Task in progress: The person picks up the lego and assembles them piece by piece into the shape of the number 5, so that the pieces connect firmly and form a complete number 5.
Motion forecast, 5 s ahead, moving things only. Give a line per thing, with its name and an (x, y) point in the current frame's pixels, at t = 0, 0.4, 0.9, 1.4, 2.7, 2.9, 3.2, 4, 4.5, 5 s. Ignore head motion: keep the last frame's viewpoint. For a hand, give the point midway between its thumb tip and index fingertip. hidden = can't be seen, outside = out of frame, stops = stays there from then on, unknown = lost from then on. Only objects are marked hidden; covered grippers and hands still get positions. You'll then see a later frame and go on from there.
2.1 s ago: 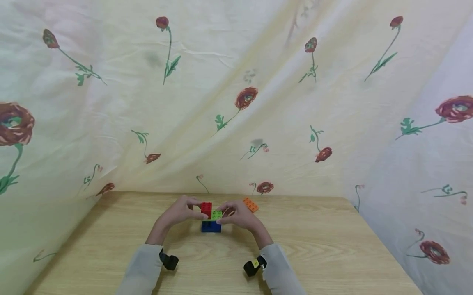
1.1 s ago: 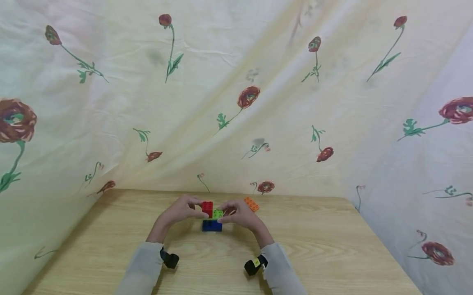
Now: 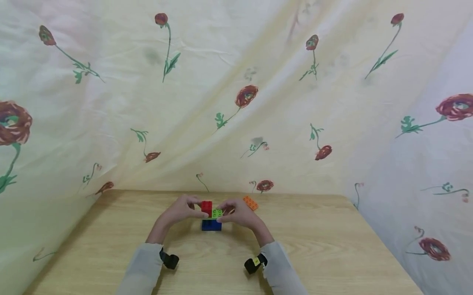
orange lego plate: (251, 203) (251, 203) (251, 203) (251, 203) (250, 204) (249, 204) (249, 202) (248, 202) (242, 199) (226, 193)
right hand: (224, 216) (224, 216) (224, 217) (224, 217) (257, 198) (259, 200) (258, 202) (259, 207) (252, 204) (234, 195)

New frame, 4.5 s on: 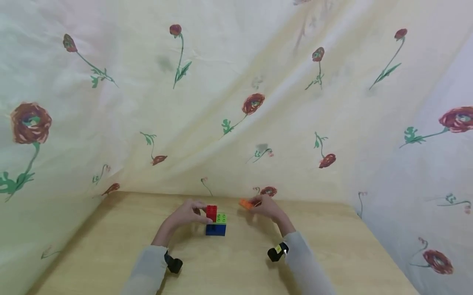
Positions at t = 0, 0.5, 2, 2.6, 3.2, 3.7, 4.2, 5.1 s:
orange lego plate: (246, 204) (231, 197) (217, 205) stops
right hand: (256, 209) (239, 200) (225, 207) stops

